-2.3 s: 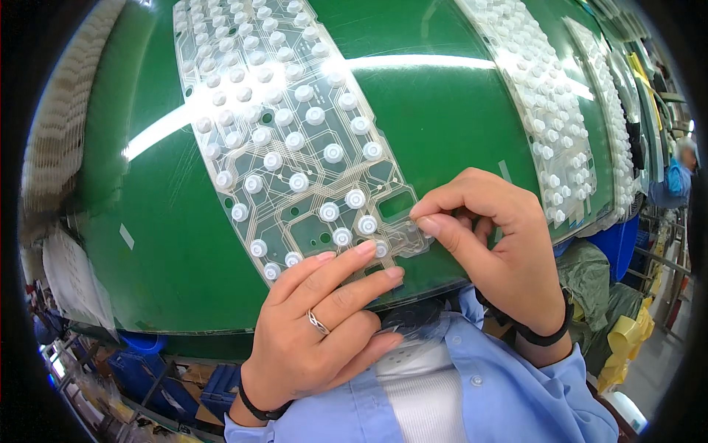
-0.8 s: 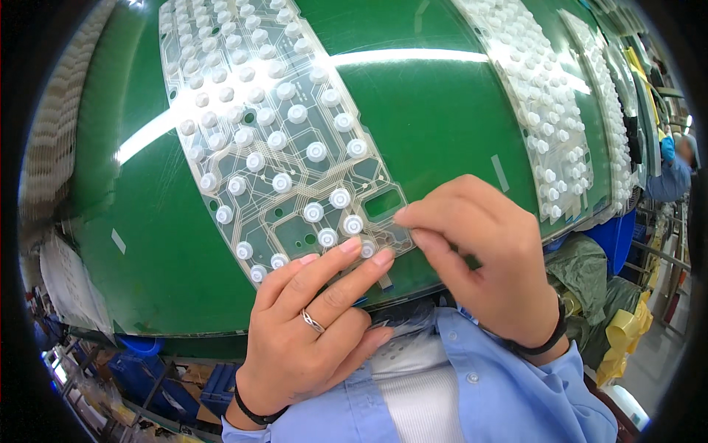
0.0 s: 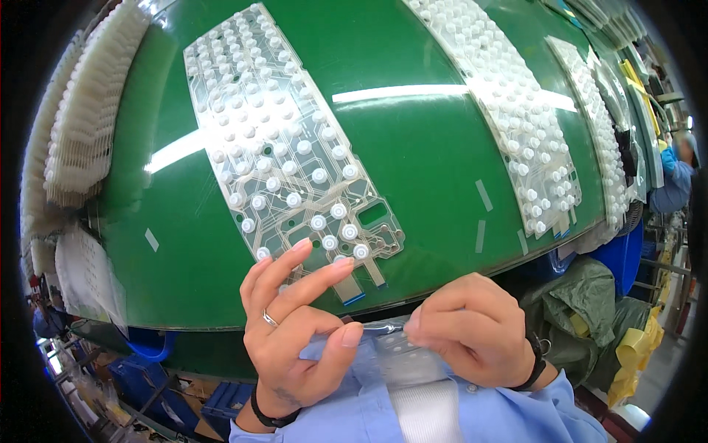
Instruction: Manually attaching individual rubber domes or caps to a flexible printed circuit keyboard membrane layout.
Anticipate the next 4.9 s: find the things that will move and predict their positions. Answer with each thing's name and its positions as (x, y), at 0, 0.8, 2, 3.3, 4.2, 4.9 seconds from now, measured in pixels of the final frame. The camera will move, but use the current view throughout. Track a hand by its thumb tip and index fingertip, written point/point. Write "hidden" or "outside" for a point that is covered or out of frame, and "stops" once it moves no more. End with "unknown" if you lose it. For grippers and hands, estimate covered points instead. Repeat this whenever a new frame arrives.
keyboard membrane with white domes: (282, 157) (302, 153) (293, 161) (489, 105) (500, 111) (512, 151)
clear plastic backing sheet: (387, 336) (391, 339) (389, 342) (417, 332) (410, 334) (398, 311)
left hand: (356, 323)/(332, 338) (372, 351)/(333, 347) (371, 351)/(330, 351) (362, 310)/(354, 314) (370, 294)/(355, 297) (347, 275)/(332, 278)
right hand: (417, 339)/(412, 325) (423, 240)/(421, 233) (417, 237)/(416, 220) (546, 205)/(556, 168) (549, 221)/(567, 185) (539, 260)/(534, 237)

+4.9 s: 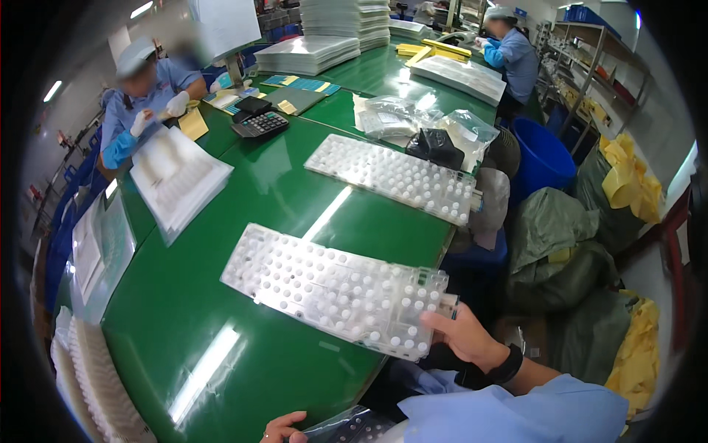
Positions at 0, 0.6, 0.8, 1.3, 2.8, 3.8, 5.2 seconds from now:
keyboard membrane with white domes: (334, 291) (406, 165) (383, 171) (361, 207) stops
keyboard membrane with white domes: hidden hidden hidden hidden hidden (143, 386) (281, 328)
clear plastic backing sheet: (348, 426) (349, 424) (338, 437) (316, 422) outside outside (355, 442)
left hand: (299, 429)/(300, 433) (303, 433)/(309, 437) (297, 439)/outside outside/(215, 430) outside outside (364, 440)/(349, 437)
right hand: (423, 319)/(414, 304) (471, 182)/(470, 166) (462, 185)/(475, 155) (332, 409)/(305, 393) outside/(330, 436) (241, 373)/(215, 365) (365, 441)/(344, 433)

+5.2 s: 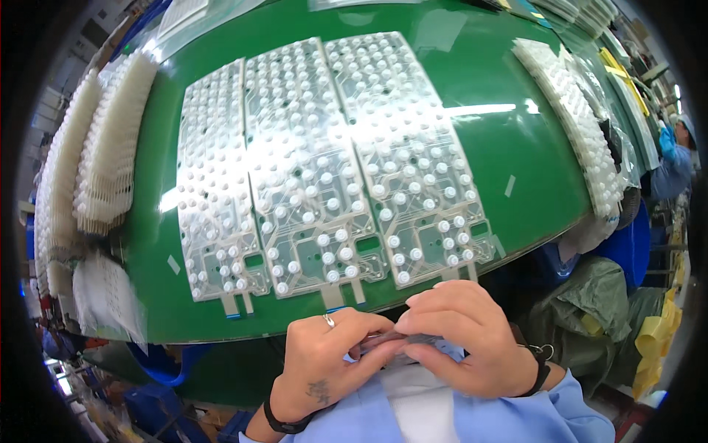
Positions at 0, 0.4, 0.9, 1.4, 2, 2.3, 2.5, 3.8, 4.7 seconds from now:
clear plastic backing sheet: (396, 343) (432, 341) (483, 311) (473, 309) (475, 310) (473, 311) (473, 310) (476, 310) (480, 300)
left hand: (401, 345)/(389, 331) (424, 350)/(408, 337) (460, 335)/(440, 324) (449, 327)/(442, 317) (445, 328)/(440, 317) (444, 329)/(440, 317) (443, 328)/(437, 318) (444, 324)/(431, 317) (448, 313)/(438, 306)
right hand: (412, 350)/(407, 326) (435, 341)/(438, 324) (530, 281)/(537, 267) (494, 252)/(493, 247) (491, 252)/(493, 250) (491, 253)/(493, 250) (489, 253)/(492, 249) (508, 266)/(513, 237) (512, 275)/(518, 266)

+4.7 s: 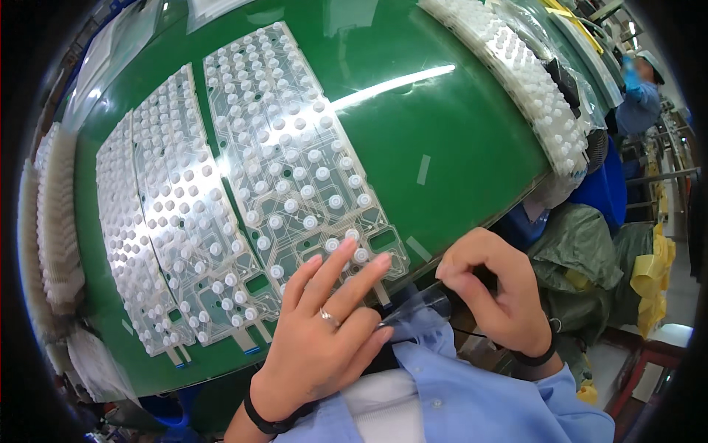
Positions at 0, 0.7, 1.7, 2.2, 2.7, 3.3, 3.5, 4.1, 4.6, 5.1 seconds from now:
keyboard membrane with white domes: (290, 161) (299, 172) (299, 172) (293, 172) (290, 180) (290, 165) (290, 169) stops
clear plastic backing sheet: (414, 312) (405, 320) (405, 319) (406, 318) (387, 347) (391, 325) stops
left hand: (377, 332)/(361, 329) (373, 349)/(356, 346) (371, 345)/(354, 343) (371, 345)/(354, 342) (373, 367)/(360, 354) (363, 348)/(331, 340) (361, 352)/(333, 344) (359, 355)/(332, 347) stops
right hand: (443, 284)/(447, 273) (412, 248)/(416, 242) (418, 262)/(418, 246) (411, 235)/(425, 205) (402, 352)/(395, 331) (439, 269)/(437, 258) (420, 232)/(419, 227) (405, 225)/(405, 221) stops

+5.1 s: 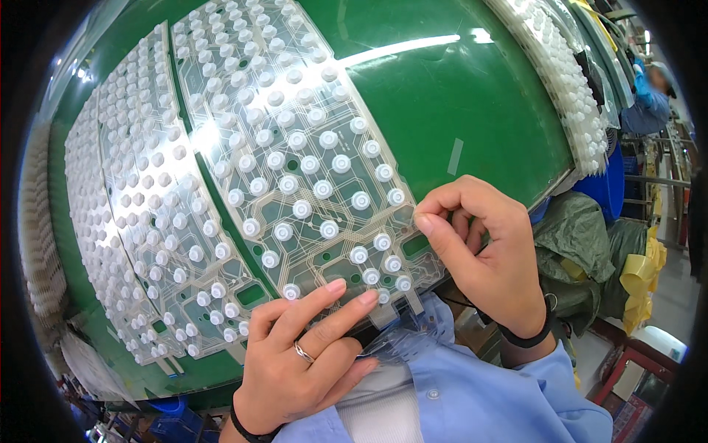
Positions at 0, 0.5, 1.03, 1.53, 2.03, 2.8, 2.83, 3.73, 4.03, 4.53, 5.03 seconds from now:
keyboard membrane with white domes: (291, 150) (292, 151) (386, 88) stops
keyboard membrane with white domes: (155, 190) (155, 190) (155, 190) (155, 190) (155, 190) (155, 190) (155, 190) (202, 205) (204, 205) (215, 201) (202, 206)
clear plastic backing sheet: (404, 336) (403, 337) (389, 372) (337, 389) (316, 390) (316, 389) (315, 390) (338, 365) stops
left hand: (369, 362)/(340, 358) (367, 362)/(339, 359) (364, 375)/(337, 361) (317, 394)/(308, 391) (323, 401)/(296, 389) (300, 396)/(278, 393) (299, 395)/(277, 393) (318, 386)/(293, 385) (317, 386)/(292, 385) unknown
right hand: (426, 220)/(426, 217) (425, 222)/(427, 218) (406, 355)/(403, 318) (367, 386)/(360, 368) (357, 387)/(351, 378) (355, 378)/(339, 369) (357, 379)/(341, 371) (339, 266)/(335, 261) (337, 267)/(332, 264) (337, 266)/(330, 261) (349, 268)/(332, 234)

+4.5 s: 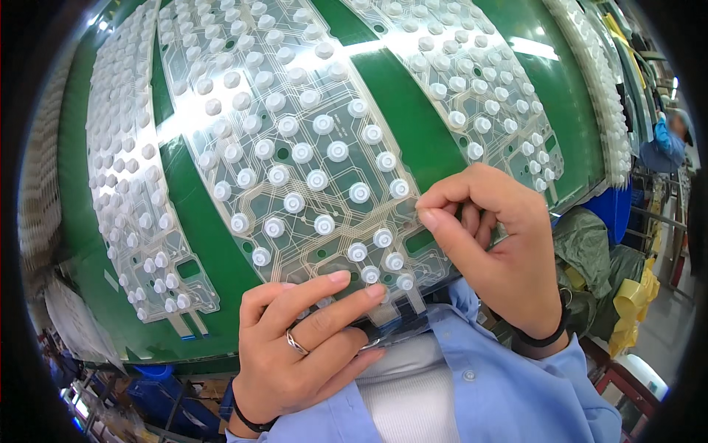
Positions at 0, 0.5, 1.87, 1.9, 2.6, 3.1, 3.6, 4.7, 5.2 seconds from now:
keyboard membrane with white domes: (462, 64) (462, 64) (462, 64) (462, 64) (462, 64) (462, 64) (462, 64) (445, 64) (468, 61)
keyboard membrane with white domes: (285, 131) (284, 126) (289, 150) (289, 151) (286, 154) (286, 152) (286, 152) (454, 54) (473, 53)
keyboard membrane with white domes: (127, 168) (127, 168) (127, 168) (127, 168) (127, 168) (127, 168) (127, 168) (133, 155) (204, 130)
clear plastic backing sheet: (399, 328) (400, 329) (413, 325) (413, 325) (412, 325) (412, 324) (413, 324) (258, 334) (392, 337)
right hand: (433, 214)/(429, 208) (441, 219)/(440, 180) (445, 252)/(436, 247) (445, 252)/(436, 247) (441, 250)/(434, 243) (446, 257)/(432, 245) (441, 246)/(439, 207) (572, 162)/(576, 121) (422, 343)/(421, 329)

